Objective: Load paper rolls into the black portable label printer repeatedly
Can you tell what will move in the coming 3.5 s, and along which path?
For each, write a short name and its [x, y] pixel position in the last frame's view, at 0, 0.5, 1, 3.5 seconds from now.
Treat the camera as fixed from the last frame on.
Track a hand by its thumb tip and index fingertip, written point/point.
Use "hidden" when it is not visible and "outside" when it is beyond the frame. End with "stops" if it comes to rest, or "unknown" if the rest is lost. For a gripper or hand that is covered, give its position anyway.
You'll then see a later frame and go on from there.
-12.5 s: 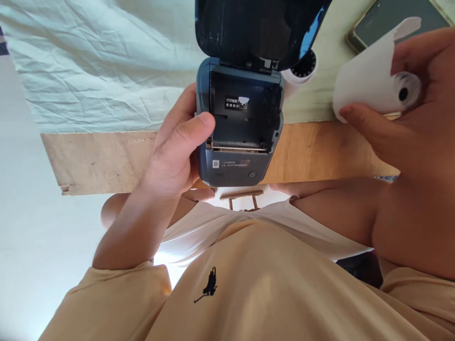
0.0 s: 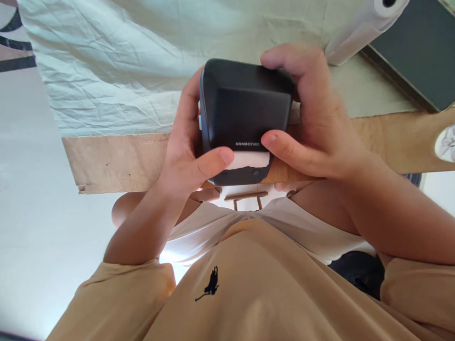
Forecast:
black portable label printer: [243, 121] [243, 120] [244, 118] [249, 112]
left hand: [250, 146]/[220, 81] [209, 73]/[232, 82] [256, 125]/[232, 100] [173, 79]/[241, 99]

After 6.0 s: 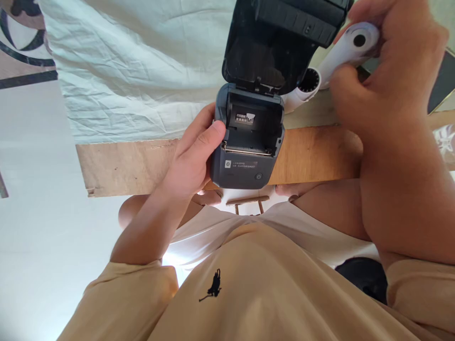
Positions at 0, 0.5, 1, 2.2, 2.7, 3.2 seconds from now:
white paper roll with narrow core: [347, 51] [308, 76] [260, 108] [251, 134] [250, 141] hidden

